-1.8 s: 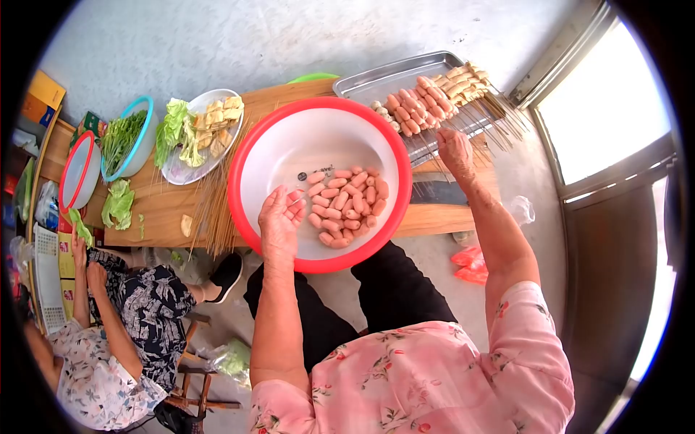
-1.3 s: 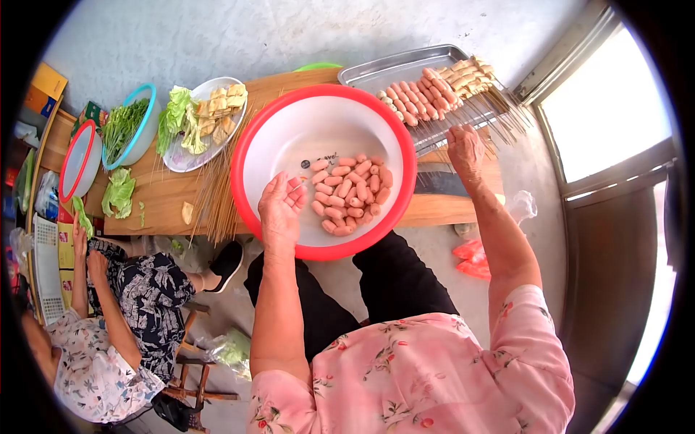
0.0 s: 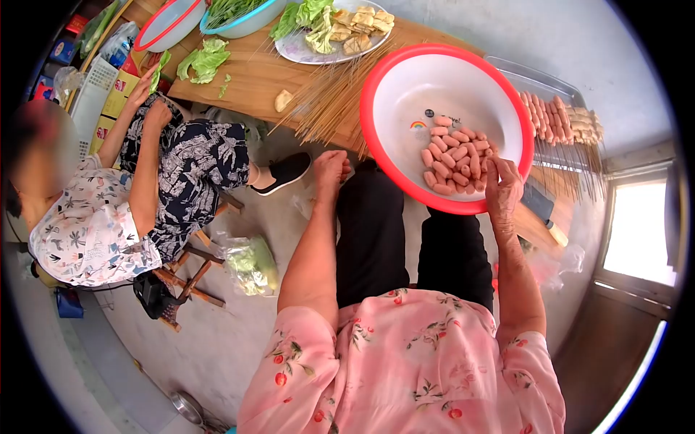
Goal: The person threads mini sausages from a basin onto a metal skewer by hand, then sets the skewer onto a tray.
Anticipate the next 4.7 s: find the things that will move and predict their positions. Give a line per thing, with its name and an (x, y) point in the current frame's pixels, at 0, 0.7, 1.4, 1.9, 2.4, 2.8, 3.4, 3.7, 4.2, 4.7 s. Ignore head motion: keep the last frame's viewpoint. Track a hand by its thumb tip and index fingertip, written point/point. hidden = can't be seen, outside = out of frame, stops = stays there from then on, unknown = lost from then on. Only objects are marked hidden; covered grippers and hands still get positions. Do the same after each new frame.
thin metal skewer: hidden hidden hidden hidden hidden hidden (360, 119) (345, 141) (303, 159) (418, 92)
left hand: (343, 150)/(345, 154) (360, 147)/(354, 139) (346, 154)/(355, 139) (346, 153)/(353, 136) (338, 163)/(341, 152) (343, 153)/(350, 140) (349, 147)/(348, 153) (330, 164)/(330, 169) (288, 202)/(290, 209) (373, 143)/(372, 153)
right hand: (491, 163)/(492, 158) (491, 161)/(491, 156) (490, 163)/(491, 160) (490, 163)/(491, 160) (491, 164)/(491, 162) (492, 162)/(492, 161) (490, 161)/(490, 160) (490, 163)/(490, 162) (485, 174)/(490, 163) (481, 176)/(485, 167)

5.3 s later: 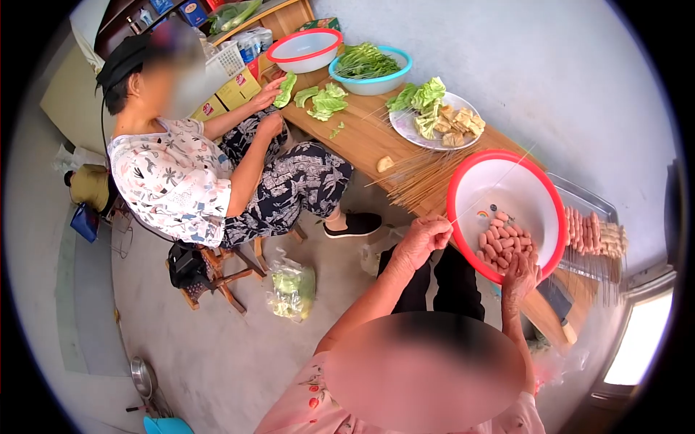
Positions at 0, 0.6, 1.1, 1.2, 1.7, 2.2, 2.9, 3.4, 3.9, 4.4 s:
thin metal skewer: (489, 187) (493, 190) (487, 185) (486, 184) (506, 192) (537, 205) (538, 180) (564, 192) (569, 198) (565, 193)
pink mini sausage: (502, 216) (502, 216) (502, 216) (502, 216) (502, 216) (502, 216) (502, 216) (502, 216) (505, 215) (503, 199)
left hand: (446, 221)/(446, 230) (451, 223)/(451, 230) (446, 219)/(445, 228) (446, 218)/(446, 227) (469, 222)/(469, 228) (503, 236)/(500, 245) (521, 190)/(519, 198) (502, 206)/(497, 205) (506, 219)/(505, 216) (500, 226)/(493, 224)
right hand: (517, 255)/(519, 254) (517, 256)/(519, 254) (517, 255)/(518, 254) (516, 255)/(518, 255) (512, 235)/(510, 231) (536, 210)/(527, 204) (539, 189)/(532, 186) (563, 198)/(559, 192) stops

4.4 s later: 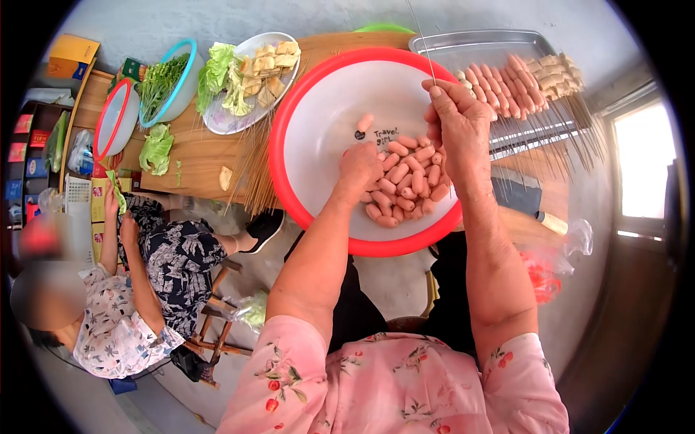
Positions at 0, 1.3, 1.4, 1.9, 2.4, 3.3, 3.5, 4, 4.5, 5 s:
thin metal skewer: (433, 78) (392, 105) (387, 110) (358, 168) (358, 169) (360, 166) (367, 159) (372, 149) (389, 144) (408, 131)
pink mini sausage: (369, 163) (360, 116) (350, 115) (293, 108) (287, 109) (298, 107) (317, 107) (335, 107) (361, 97) (387, 81)
left hand: (380, 156)/(372, 157) (357, 102)/(367, 100) (338, 100)/(345, 94) (278, 101)/(290, 97) (271, 103)/(282, 98) (285, 98)/(295, 103) (306, 95)/(318, 107) (323, 96)/(334, 102) (332, 96)/(344, 100) (366, 139)/(370, 123)
right hand: (436, 89)/(423, 86) (372, 110)/(370, 112) (379, 113)/(371, 115) (354, 165)/(347, 152) (356, 173)/(345, 159) (356, 165)/(348, 154) (358, 157)/(350, 147) (363, 148)/(355, 130) (376, 131)/(369, 119) (400, 117)/(393, 106)

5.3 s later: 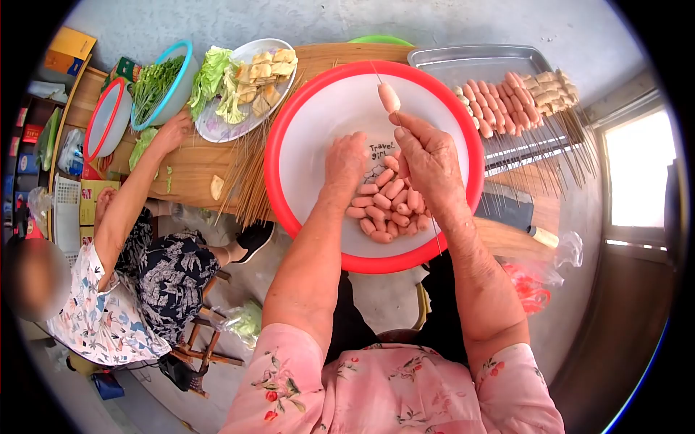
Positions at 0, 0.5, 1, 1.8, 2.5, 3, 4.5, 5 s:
thin metal skewer: (408, 149) (398, 159) (375, 187) (375, 189) (372, 177) (367, 177) (405, 151) (381, 177)
pink mini sausage: (389, 98) (371, 112) (339, 149) (340, 152) (343, 142) (336, 141) (385, 112) (356, 152)
pink mini sausage: (358, 141) (320, 124) (305, 119) (309, 124) (326, 124) (319, 120) (371, 88) (334, 134)
pink mini sausage: hidden hidden hidden hidden hidden hidden (374, 173) (308, 126)
left hand: (365, 152)/(363, 146) (320, 107)/(325, 109) (292, 106)/(301, 109) (301, 106)/(306, 115) (317, 107)/(324, 117) (306, 105)/(324, 108) (380, 174)/(379, 176) (299, 115)/(304, 125)
right hand: (401, 134)/(394, 124) (388, 145)/(380, 135) (370, 173)/(361, 167) (368, 177)/(359, 173) (365, 166)/(361, 167) (361, 167)/(361, 175) (397, 135)/(395, 142) (377, 170)/(378, 175)

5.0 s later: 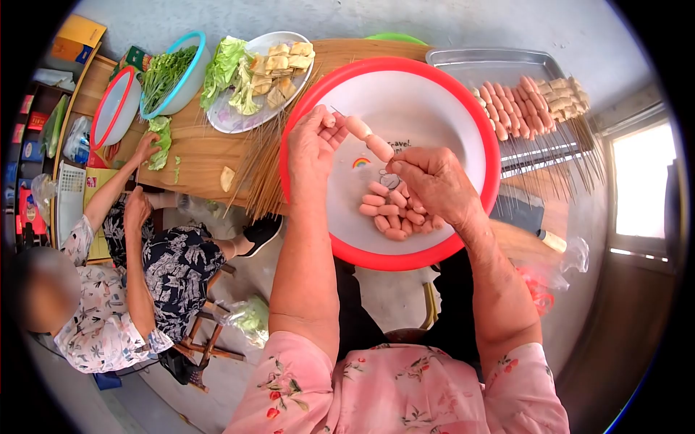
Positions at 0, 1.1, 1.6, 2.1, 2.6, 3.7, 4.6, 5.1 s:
thin metal skewer: (404, 174) (397, 185) (391, 183) (381, 180) (376, 180) (375, 183) (521, 124) (545, 145)
pink mini sausage: (379, 148) (374, 161) (368, 159) (363, 155) (359, 157) (358, 156) (509, 98) (536, 122)
pink mini sausage: (357, 128) (352, 141) (349, 136) (342, 132) (337, 133) (339, 133) (498, 77) (528, 107)
pink mini sausage: (328, 119) (325, 117) (332, 119) (323, 112) (317, 111) (321, 111) (487, 61) (522, 93)
left hand: (320, 107)/(325, 118) (316, 105)/(322, 117) (323, 106)/(327, 117) (309, 99)/(322, 116) (300, 102)/(319, 97) (302, 102)/(322, 98) (344, 97)/(352, 98) (350, 99)/(357, 99)
right hand: (401, 166)/(400, 171) (389, 181)/(387, 184) (386, 176)/(390, 187) (380, 181)/(383, 188) (373, 181)/(369, 185) (369, 177)/(376, 186) (524, 130)/(524, 131) (547, 152)/(544, 154)

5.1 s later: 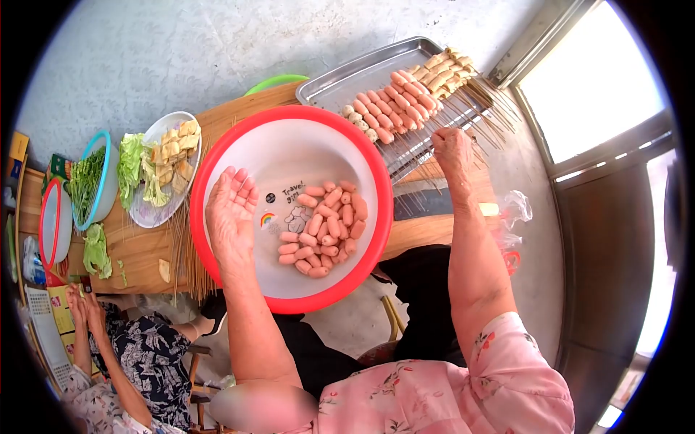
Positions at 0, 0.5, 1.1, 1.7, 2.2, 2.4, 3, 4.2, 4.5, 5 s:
thin metal skewer: hidden hidden hidden hidden (198, 252) (198, 252) (196, 251) (174, 278) (165, 314) (197, 278)
left hand: (223, 174)/(233, 168) (205, 186)/(215, 179) (173, 275)/(174, 273) (185, 293)/(189, 296) (194, 293)/(197, 296) (188, 290)/(192, 293) (195, 292)/(196, 295) (175, 322)/(179, 324) (164, 361)/(168, 358) (167, 334)/(178, 336)
right hand: (435, 134)/(435, 137) (423, 128)/(426, 128) (370, 133)/(371, 128) (342, 150)/(341, 146) (338, 155)/(335, 152) (336, 155)/(332, 153) (331, 156)/(325, 156) (323, 162)/(319, 160) (309, 177)/(307, 175) (242, 247)/(243, 246)

